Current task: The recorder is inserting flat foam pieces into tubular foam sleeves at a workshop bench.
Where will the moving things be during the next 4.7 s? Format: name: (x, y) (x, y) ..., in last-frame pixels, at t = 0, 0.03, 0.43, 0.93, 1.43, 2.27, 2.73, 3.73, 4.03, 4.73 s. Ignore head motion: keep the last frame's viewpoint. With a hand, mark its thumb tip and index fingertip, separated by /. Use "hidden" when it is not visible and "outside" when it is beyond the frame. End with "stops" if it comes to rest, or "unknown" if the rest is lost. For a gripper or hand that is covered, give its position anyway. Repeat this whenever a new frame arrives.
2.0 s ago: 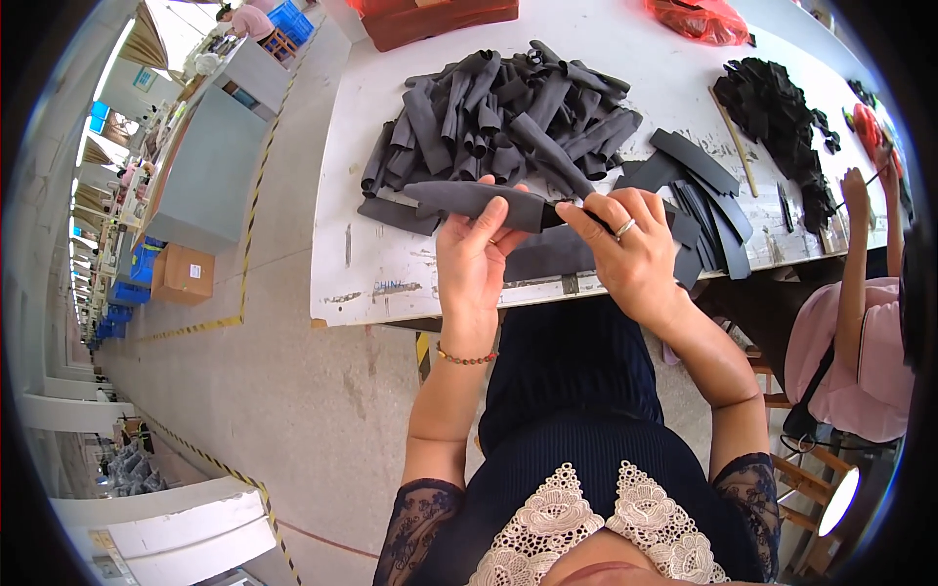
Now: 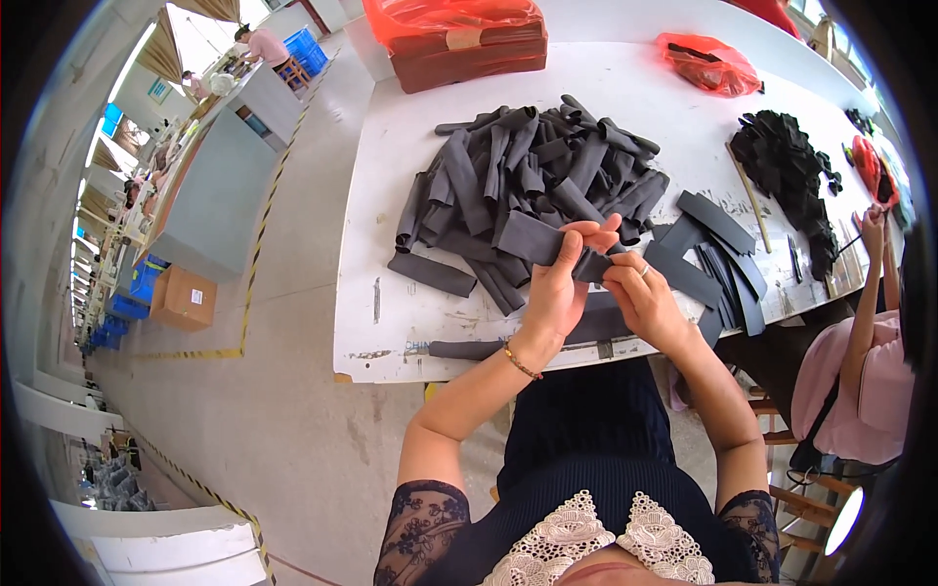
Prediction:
gray tubular sleeve: (551, 246) (550, 246) (557, 237) (576, 236) (579, 249) (589, 260) (584, 268) (623, 311) stops
gray tubular sleeve: (476, 350) (476, 350) (476, 350) (476, 350) (476, 350) (476, 350) (476, 350) (476, 350) (513, 289) (544, 288)
left hand: (568, 234)/(592, 226) (570, 235)/(593, 228) (533, 216)/(548, 207) (520, 221)/(527, 206) (514, 215)/(526, 213) (522, 216)/(534, 220) (523, 224)/(536, 225) (354, 226)/(370, 216) (479, 366)/(505, 372) (548, 295)/(551, 265)
right hand: (608, 286)/(610, 277) (608, 285)/(609, 276) (608, 273)/(612, 265) (631, 249)/(635, 249) (624, 252)/(630, 253) (627, 278)/(627, 262) (623, 300)/(630, 295) (558, 348)/(556, 301) (550, 324)/(550, 314) (675, 296)/(675, 274)

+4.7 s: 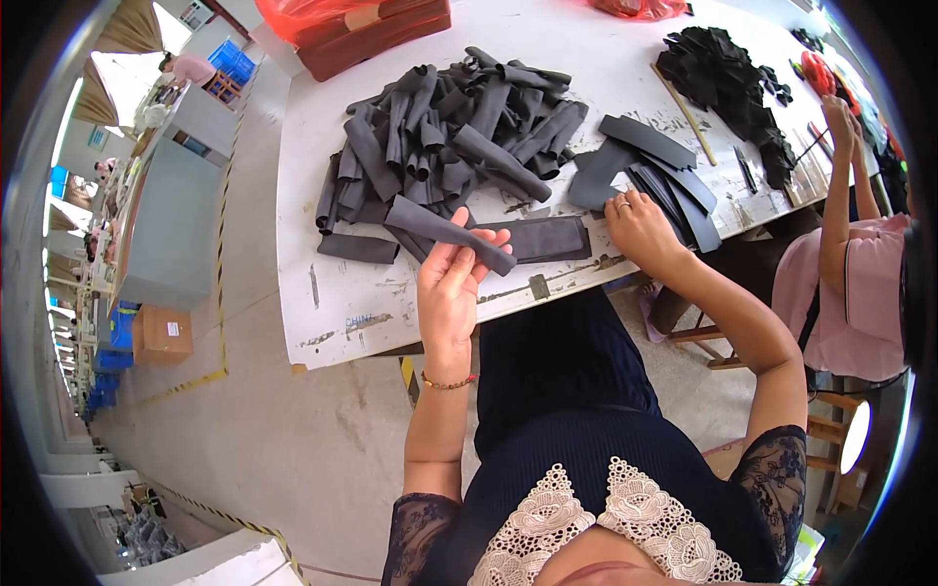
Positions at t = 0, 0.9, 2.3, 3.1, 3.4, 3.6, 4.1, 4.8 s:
gray tubular sleeve: (448, 234) (453, 219) (451, 211) (443, 207) (449, 213) (442, 230) (425, 248) (410, 249)
flat black foam strip: (610, 196) (539, 242) (541, 223) (558, 218) (565, 219) (549, 228) (538, 259) (507, 242)
left hand: (468, 242)/(468, 212) (497, 238)/(496, 216) (463, 205)/(479, 194) (471, 214)/(466, 189) (488, 221)/(475, 192) (516, 237)/(464, 198) (511, 229)/(502, 183) (476, 219)/(492, 198)
right hand: (620, 223)/(615, 201) (523, 256)/(507, 226) (562, 231)/(535, 213) (574, 238)/(546, 202) (573, 243)/(549, 208) (557, 250)/(537, 215) (544, 279)/(540, 240) (550, 267)/(542, 243)

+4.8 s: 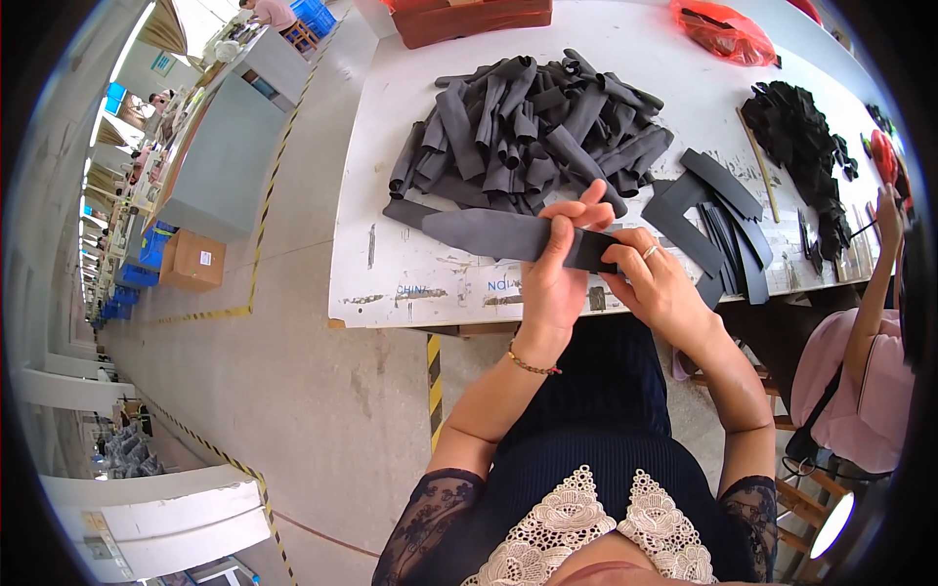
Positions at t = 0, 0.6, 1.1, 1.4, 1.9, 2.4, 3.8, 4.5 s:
gray tubular sleeve: (495, 234) (521, 241) (518, 245) (545, 230) (553, 225) (570, 231) (596, 253) (596, 253)
gray tubular sleeve: (410, 214) (410, 214) (410, 214) (410, 214) (410, 214) (410, 214) (454, 221) (511, 213)
flat black foam strip: (683, 236) (683, 236) (683, 236) (683, 236) (683, 236) (683, 236) (706, 213) (629, 221)
left hand: (558, 220)/(578, 204) (538, 219)/(559, 199) (546, 227)/(565, 204) (503, 212)/(511, 197) (489, 235)/(492, 223) (506, 216)/(510, 207) (441, 230)/(466, 220) (498, 206)/(531, 205)
right hand: (613, 283)/(613, 258) (613, 267)/(619, 258) (612, 266)/(616, 258) (619, 255)/(623, 246) (629, 215)/(635, 221) (618, 225)/(618, 222) (716, 220)/(708, 187) (625, 253)/(643, 234)

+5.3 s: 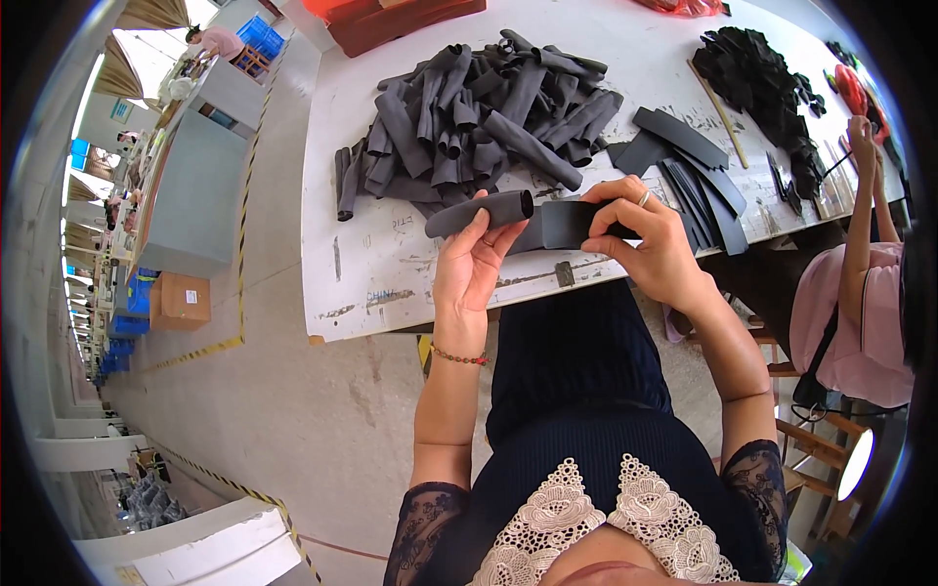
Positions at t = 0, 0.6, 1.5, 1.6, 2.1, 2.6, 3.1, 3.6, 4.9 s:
gray tubular sleeve: (479, 214) (485, 217) (427, 236) (435, 235) (429, 229) (472, 227) (485, 225) (492, 234) (515, 232)
flat black foam strip: (589, 223) (573, 214) (543, 248) (539, 242) (538, 247) (564, 232) hidden hidden hidden
left hand: (476, 211)/(484, 193) (490, 216)/(493, 187) (511, 216)/(522, 193) (509, 209)/(524, 197) (502, 207)/(520, 202) (460, 195)/(478, 171) (484, 200)/(507, 168) (451, 229)/(448, 212) (447, 226)/(445, 217)
right hand: (593, 253)/(600, 231) (589, 227)/(571, 203) (560, 273)/(553, 240) (547, 270)/(540, 242) (561, 276)/(557, 242) (581, 254)/(579, 238) (585, 239)/(580, 230) (599, 251)/(583, 233) (576, 221)/(583, 207)

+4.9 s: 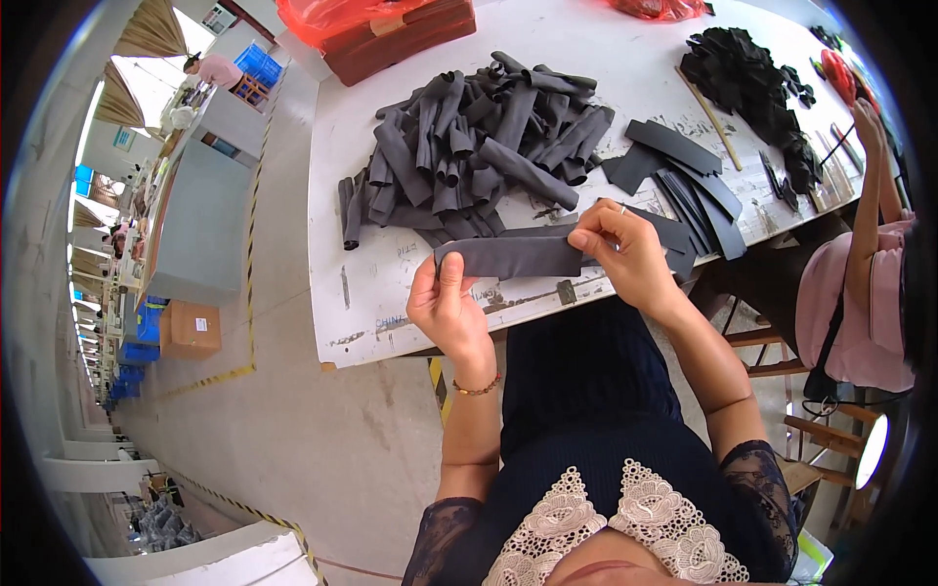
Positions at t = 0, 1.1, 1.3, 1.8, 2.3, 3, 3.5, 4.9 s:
gray tubular sleeve: (510, 258) (509, 253) (521, 266) (544, 301) (554, 300) stops
gray tubular sleeve: hidden (439, 256) (439, 256) (439, 256) (439, 256) (492, 235) (474, 231) (458, 245)
flat black foam strip: (657, 227) (657, 227) (657, 227) (657, 227) (631, 216) (613, 194) (549, 242) (561, 249)
left hand: (447, 254)/(445, 246) (506, 258)/(513, 260) (522, 261)/(532, 269) (492, 293)/(477, 284) (432, 242)/(425, 250) (510, 265)/(506, 233) (516, 249)/(515, 225) (511, 240)/(481, 216)
right hand: (571, 241)/(577, 227) (580, 249)/(573, 242) (578, 258)/(575, 257) (595, 282)/(601, 268) (641, 232)/(639, 210) (632, 203)/(615, 180) (574, 265)/(580, 250) (567, 265)/(541, 228)

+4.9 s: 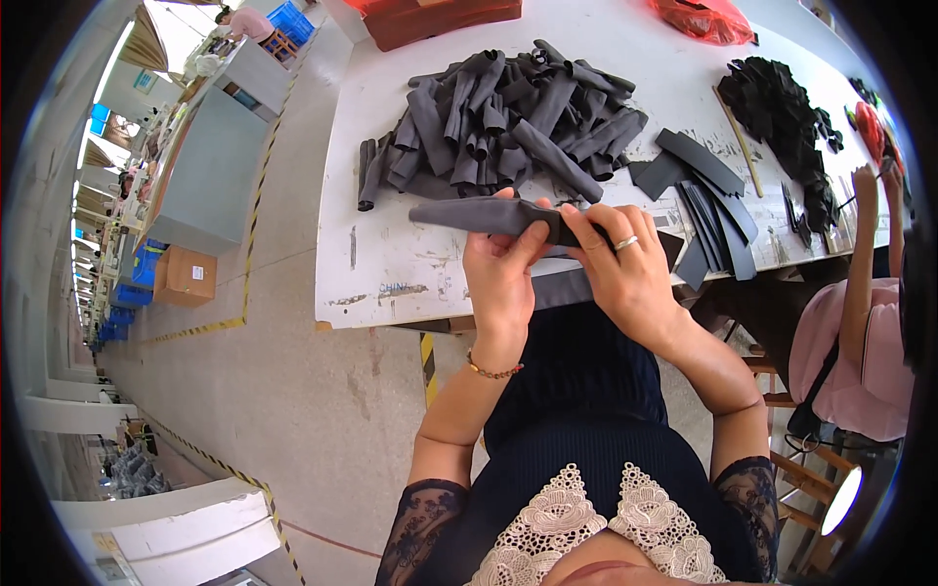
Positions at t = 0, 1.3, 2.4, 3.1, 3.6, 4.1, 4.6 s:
gray tubular sleeve: (484, 217) (501, 239) (501, 247) (500, 236) (517, 239) (547, 226) (557, 237)
left hand: (537, 220)/(510, 193) (493, 210)/(503, 179) (508, 224)/(526, 203) (486, 221)/(518, 189) (480, 221)/(513, 197) (507, 230)/(514, 236) (526, 238)/(533, 244)
right hand: (588, 255)/(571, 213) (591, 270)/(591, 258) (587, 266)/(587, 255) (566, 250)/(571, 243) (578, 237)/(581, 245) (597, 261)/(605, 228) (606, 245)/(608, 248)

